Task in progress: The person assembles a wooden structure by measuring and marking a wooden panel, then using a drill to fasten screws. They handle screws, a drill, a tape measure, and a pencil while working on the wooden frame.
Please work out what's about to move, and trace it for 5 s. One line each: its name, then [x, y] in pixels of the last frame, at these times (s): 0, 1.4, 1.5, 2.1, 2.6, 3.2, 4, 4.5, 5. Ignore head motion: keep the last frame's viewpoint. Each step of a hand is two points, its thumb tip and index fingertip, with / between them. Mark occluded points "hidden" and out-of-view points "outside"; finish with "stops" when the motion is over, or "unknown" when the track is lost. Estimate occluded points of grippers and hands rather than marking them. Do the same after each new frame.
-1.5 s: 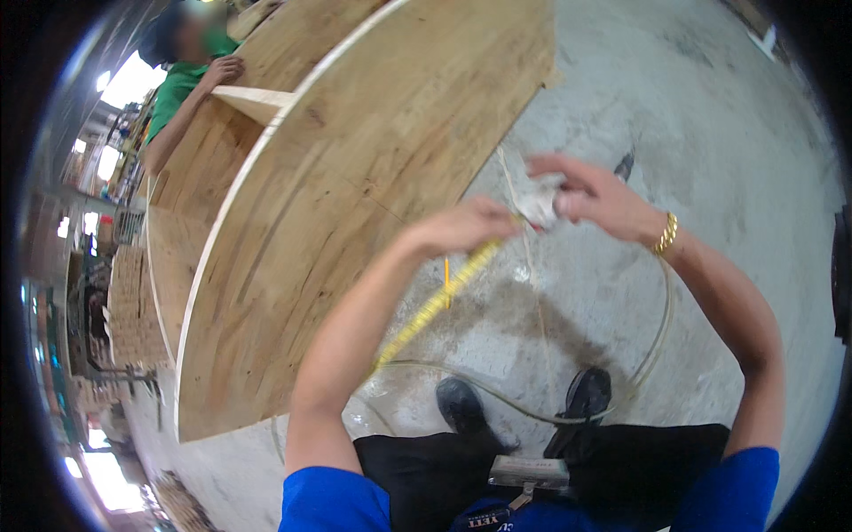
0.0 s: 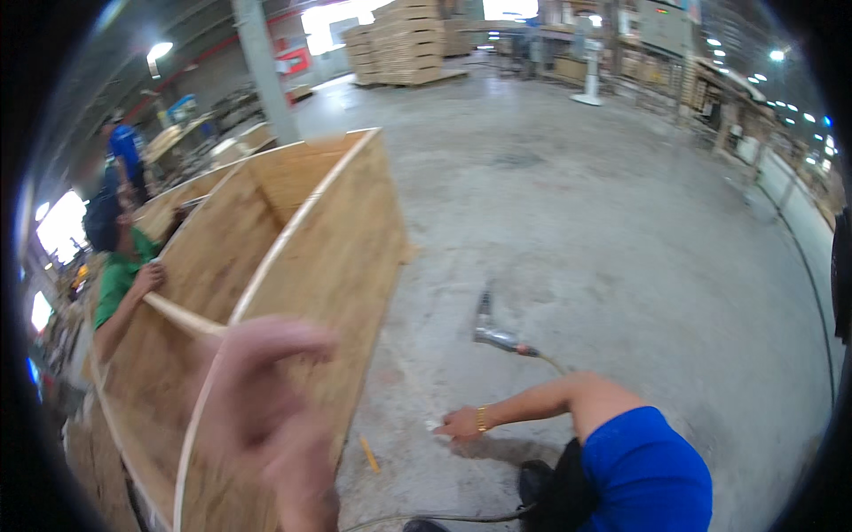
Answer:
tape measure: [435, 427] [477, 434] [477, 434] [477, 434] [477, 434] [477, 434] [477, 434] hidden hidden
pneumatic drill: [495, 336] [495, 336] [494, 319] [492, 301] [494, 312] [485, 245] [269, 421] [306, 374] [239, 377]
yellow pencil: [370, 455] [370, 455] [370, 455] [370, 455] [370, 434] [371, 442] [372, 451] stops
left hand: [290, 400]/[288, 327] [426, 468]/[424, 461] [427, 474]/[426, 467] [401, 469]/[403, 456] [397, 448]/[395, 436] [441, 366]/[439, 353] [260, 361]/[287, 343] [305, 378]/[323, 368] [307, 378]/[322, 374]
right hand: [452, 445]/[434, 432] [493, 361]/[480, 349] [498, 352]/[485, 338] [508, 342]/[493, 307] [521, 336]/[499, 305] [510, 278]/[514, 201] [414, 448]/[359, 376] [442, 455]/[401, 401] [431, 454]/[386, 399]

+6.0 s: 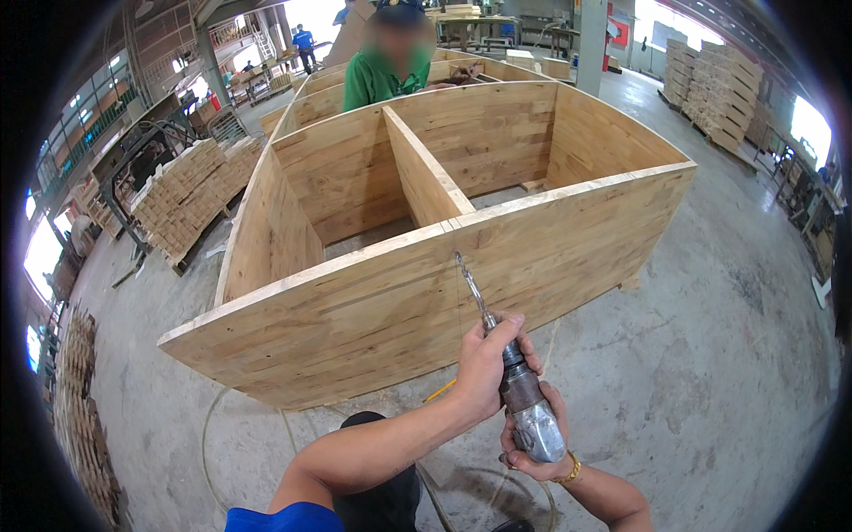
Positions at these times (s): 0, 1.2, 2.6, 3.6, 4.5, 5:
pneumatic drill: [523, 394] [524, 397] [514, 429] [518, 447] stops
left hand: [518, 315]/[515, 321] [518, 316]/[517, 322] [415, 241]/[401, 261] [406, 241]/[398, 258] stops
right hand: [509, 456]/[539, 385] [507, 459]/[539, 388] [499, 480]/[538, 412] [545, 439]/[508, 464] [542, 448]/[511, 464] [546, 438]/[510, 463]

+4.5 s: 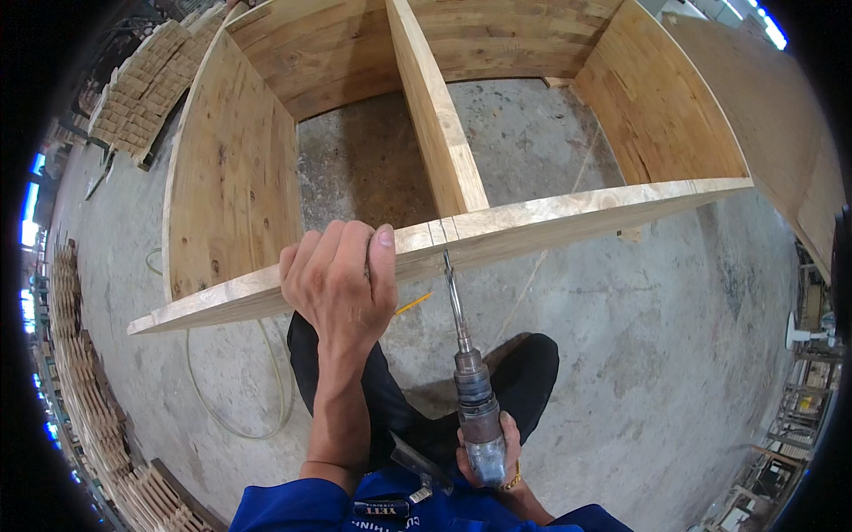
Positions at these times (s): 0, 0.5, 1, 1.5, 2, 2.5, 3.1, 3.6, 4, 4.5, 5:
pneumatic drill: [479, 415] [477, 412] [478, 412] [477, 404] [477, 402] [479, 400] [484, 402] [479, 401] [465, 386] [470, 415] [468, 407]
left hand: [371, 233]/[363, 247] [371, 233]/[363, 247] [371, 233]/[363, 248] [375, 232]/[363, 256] [377, 233]/[364, 256] [371, 235]/[363, 252] [375, 231]/[366, 252] [374, 236]/[366, 251] [375, 222]/[357, 237] [374, 208]/[359, 213] [424, 159]/[429, 188]
right hand: [490, 426]/[462, 421] [497, 413]/[461, 421] [493, 417]/[463, 419] [457, 444]/[485, 404] [453, 449]/[487, 405] [456, 442]/[493, 396] [458, 439]/[492, 397] [454, 437]/[485, 396] [454, 430]/[492, 383] [456, 456]/[498, 409] [453, 450]/[493, 402]

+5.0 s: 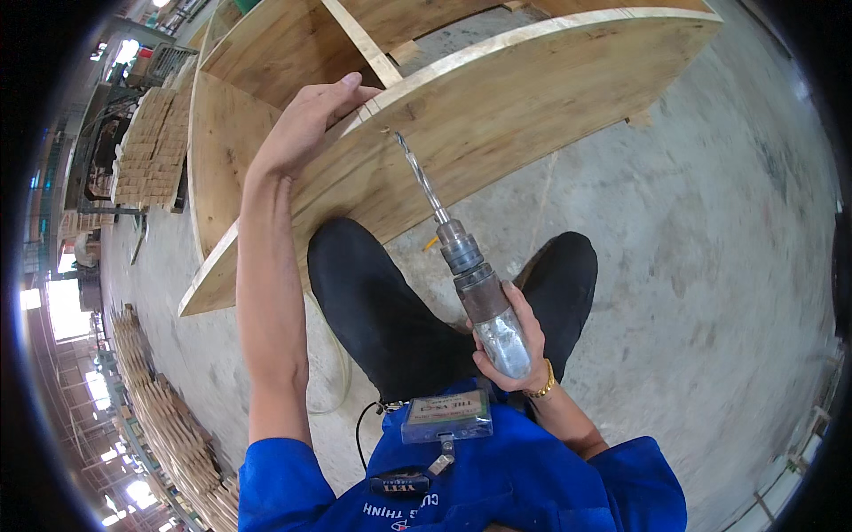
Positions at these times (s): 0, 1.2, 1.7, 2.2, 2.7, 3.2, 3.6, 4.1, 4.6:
pneumatic drill: [481, 295] [465, 291] [471, 291] [475, 272] [464, 261] [464, 261] [485, 291] [504, 291] [487, 290]
left hand: [347, 72]/[372, 97] [427, 244]/[470, 252] [434, 240]/[473, 256] [471, 248]/[481, 220] [475, 244]/[481, 227] [472, 236]/[479, 231] [503, 284]/[510, 274] [462, 205]/[481, 191] [496, 263]/[495, 256]
right hand: [478, 351]/[504, 283] [463, 352]/[490, 274] [473, 357]/[499, 277] [476, 341]/[499, 263] [471, 329]/[488, 250] [464, 328]/[484, 246] [485, 352]/[508, 279] [502, 348]/[530, 282] [490, 343]/[500, 287]

